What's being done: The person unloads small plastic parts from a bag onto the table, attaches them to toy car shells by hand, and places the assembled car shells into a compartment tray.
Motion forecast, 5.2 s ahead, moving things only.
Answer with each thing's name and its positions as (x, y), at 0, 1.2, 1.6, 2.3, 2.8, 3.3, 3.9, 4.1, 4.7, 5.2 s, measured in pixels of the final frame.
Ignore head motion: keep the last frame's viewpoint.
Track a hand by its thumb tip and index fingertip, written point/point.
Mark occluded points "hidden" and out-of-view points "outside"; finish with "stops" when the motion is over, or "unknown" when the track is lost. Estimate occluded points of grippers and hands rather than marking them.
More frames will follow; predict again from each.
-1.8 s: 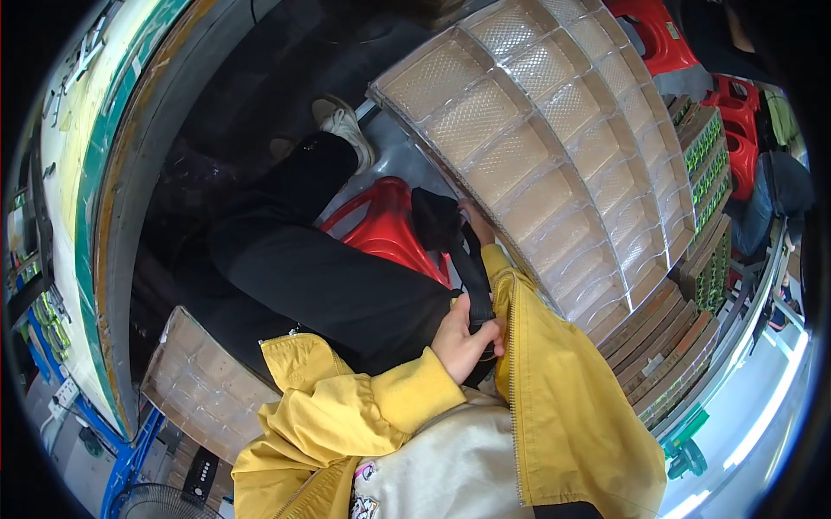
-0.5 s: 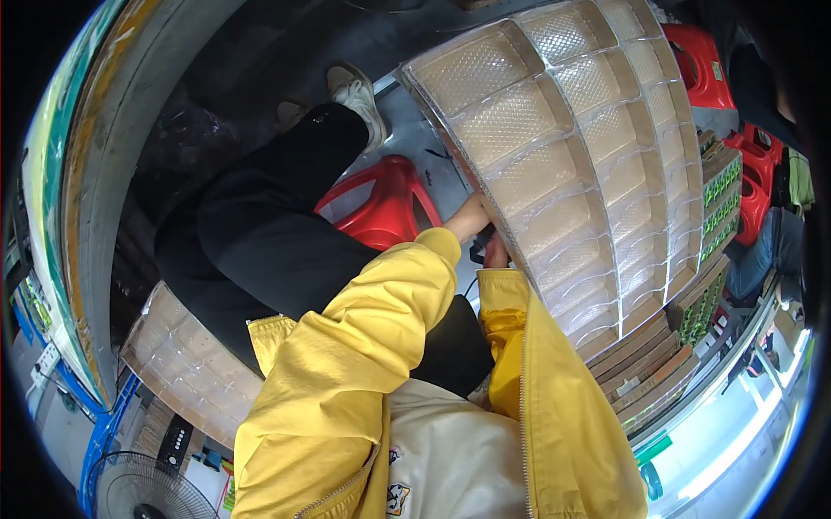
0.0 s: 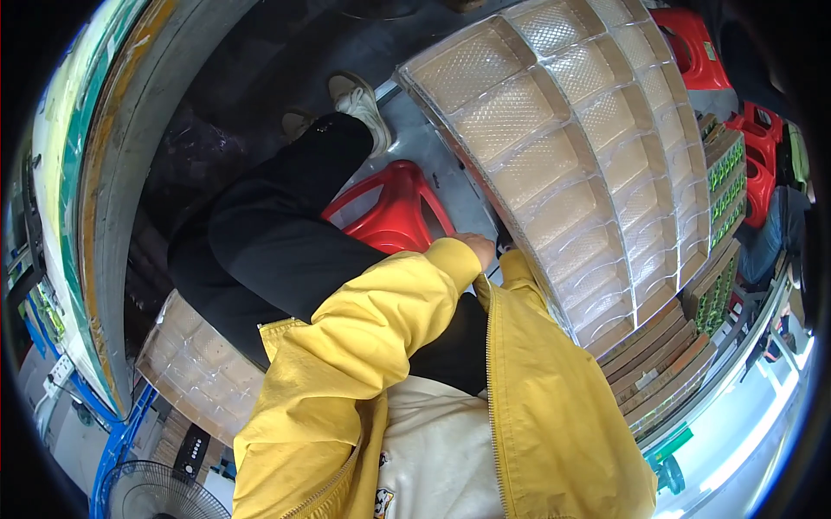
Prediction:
clear compartment tray on cardboard: (582, 162) (582, 162) (582, 162) (582, 162) (582, 162) (582, 162) (582, 162) (582, 162) (630, 148) (589, 151)
black pouch with strap: (501, 241) (544, 221) (544, 221) (544, 221) (544, 221) (544, 221) (544, 221) hidden hidden hidden
left hand: (477, 259)/(483, 250) (456, 72)/(469, 63) (384, 107)/(388, 99) (404, 204)/(403, 203) (459, 205)/(460, 202) (447, 201)/(448, 194) (413, 152)/(403, 128) (392, 183)/(378, 154) (132, 215)/(70, 208) unknown
right hand: (490, 237)/(498, 223) (574, 245)/(570, 235) (607, 243)/(609, 233) (610, 222)/(626, 204) (604, 252)/(615, 238) (605, 242)/(616, 225) (618, 210)/(629, 199) (548, 214)/(547, 205) (563, 171)/(564, 176) (512, 215)/(518, 206)

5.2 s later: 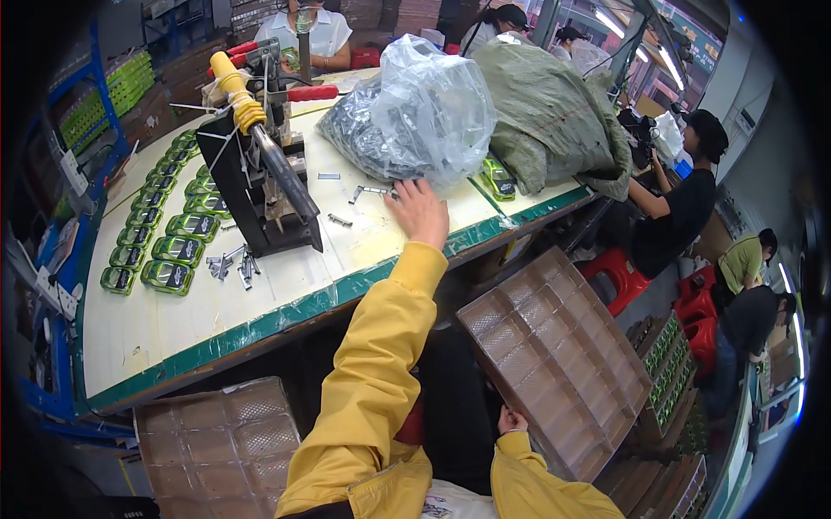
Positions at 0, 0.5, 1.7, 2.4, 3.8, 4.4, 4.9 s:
clear compartment tray on cardboard: (561, 359) (558, 340) stops
clear plastic bag of gray parts: (409, 117) (409, 117) (415, 99) (413, 102) (411, 114) stops
small bunch of gray plastic parts: (374, 193) (374, 190) (344, 207) (352, 207) (370, 208) (256, 347) (236, 248)
left hand: (441, 203)/(420, 184) (419, 190)/(416, 181) (380, 193)/(373, 189) (390, 211)/(365, 202) (346, 189)/(348, 181) (232, 319)/(238, 305) (228, 231)/(229, 226)
right hand: (514, 412)/(518, 406) (516, 341)/(510, 336) (425, 161)/(430, 136) (422, 163)/(426, 138) (410, 181)/(404, 181) (402, 214)/(400, 202) (390, 210)/(396, 207)

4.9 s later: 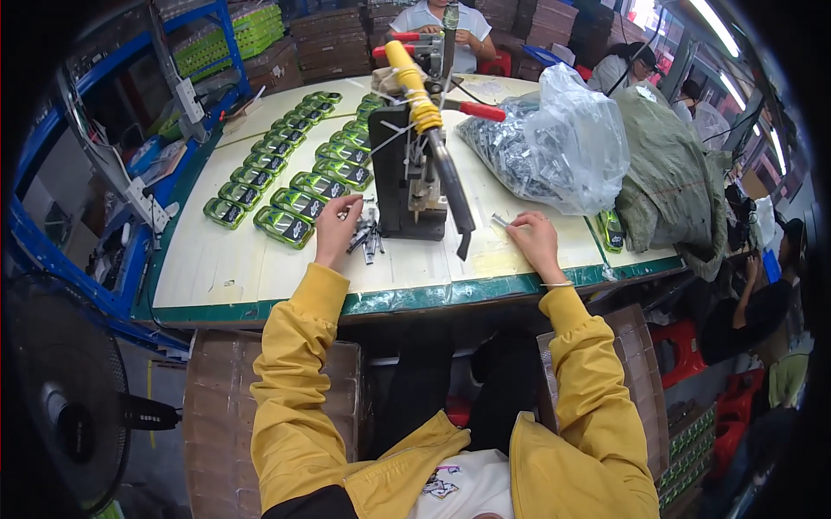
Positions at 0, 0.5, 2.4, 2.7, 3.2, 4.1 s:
gray plastic spoiler: (501, 222) (453, 332) hidden hidden hidden hidden
left hand: (356, 202)/(357, 197) (400, 318)/(401, 294) (532, 133)/(511, 130) (540, 131)/(525, 117) (542, 132)/(519, 128) (564, 140)/(548, 134)
right hand: (510, 228)/(516, 227) (467, 340)/(474, 334) (541, 157)/(548, 148) (545, 157)/(554, 145) (549, 155)/(553, 148) (565, 148)/(560, 142)

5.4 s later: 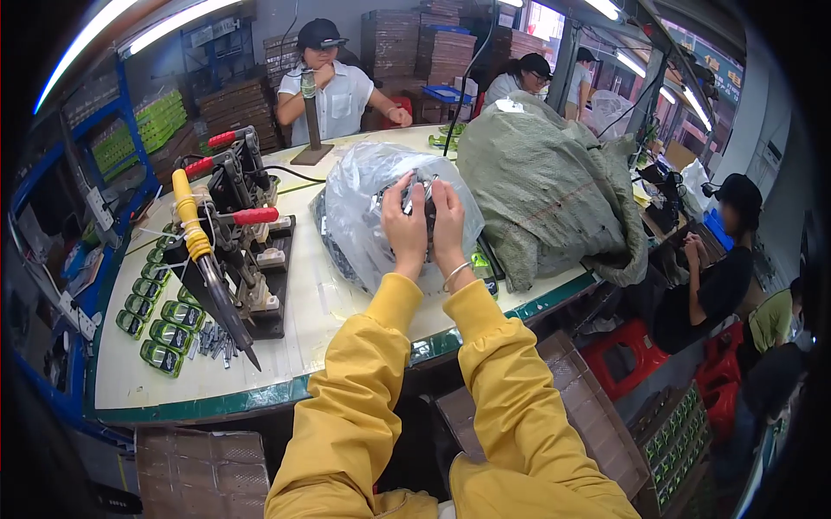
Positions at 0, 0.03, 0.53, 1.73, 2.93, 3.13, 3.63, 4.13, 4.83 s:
large handful of gray plastic parts: (421, 199) (420, 199) (433, 197) (411, 312) (323, 459) (223, 433) (189, 314) (199, 344) (205, 348)
left hand: (417, 189)/(408, 180) (416, 188)/(406, 180) (440, 192)/(425, 181) (419, 314)/(402, 294) (327, 481)/(301, 459) (220, 445)/(196, 418) (189, 309)/(188, 300) (178, 296)/(191, 287) (144, 305)/(146, 299)
right hand: (436, 187)/(427, 189) (436, 186)/(426, 189) (459, 189)/(450, 192) (440, 305)/(425, 303) (335, 474)/(328, 464) (230, 434)/(224, 427) (197, 313)/(202, 304) (178, 293)/(189, 276) (153, 349)/(158, 345)

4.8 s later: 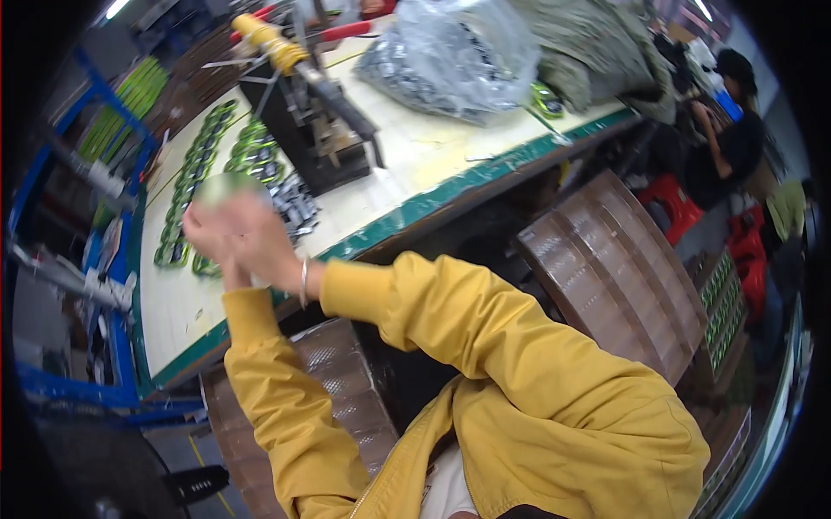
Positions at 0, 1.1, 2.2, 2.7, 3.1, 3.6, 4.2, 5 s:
gray plastic spoiler: (480, 157) hidden (470, 149) (461, 149) (500, 159) (286, 253) hidden hidden
green toy car shell: (208, 263) (208, 263) (208, 263) (208, 263) (208, 263) (208, 263) (228, 250) (240, 259)
left hand: (197, 202)/(198, 198) (528, 237)/(523, 241) (464, 155)/(452, 149) (461, 149)/(445, 142) (493, 167)/(490, 163) (299, 256)/(295, 244) (229, 238)/(212, 213) (243, 284)/(216, 250)
right hand: (227, 221)/(230, 217) (579, 349)/(589, 337) (546, 402)/(556, 409) (520, 447)/(522, 448) (543, 368)/(543, 362) (546, 320)/(543, 310) (450, 346)/(442, 344) (276, 305)/(254, 288)

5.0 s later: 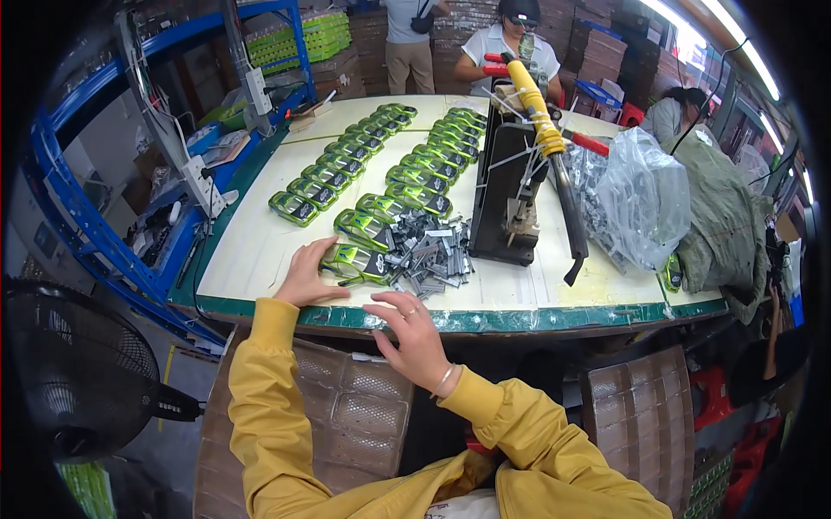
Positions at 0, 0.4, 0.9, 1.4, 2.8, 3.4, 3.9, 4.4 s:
green toy car shell: (357, 265) (300, 268) (383, 399) (499, 386) (507, 381) (501, 397) (499, 400) (494, 400)
gray plastic spoiler: hidden hidden hidden hidden (455, 371) (466, 392) (463, 391) (459, 388)
left hand: (342, 285)/(334, 239) (301, 287)/(276, 259) (385, 412)/(376, 365) (417, 260)/(414, 255) (443, 371)/(446, 368) (472, 381)/(477, 369) (470, 382)/(466, 378) (465, 379)/(456, 381)
right hand: (381, 332)/(373, 307) (368, 327)/(363, 294) (387, 410)/(386, 361) (487, 401)/(508, 362) (505, 399)/(515, 362) (503, 410)/(506, 374) (499, 415)/(505, 383) (499, 415)/(500, 383)

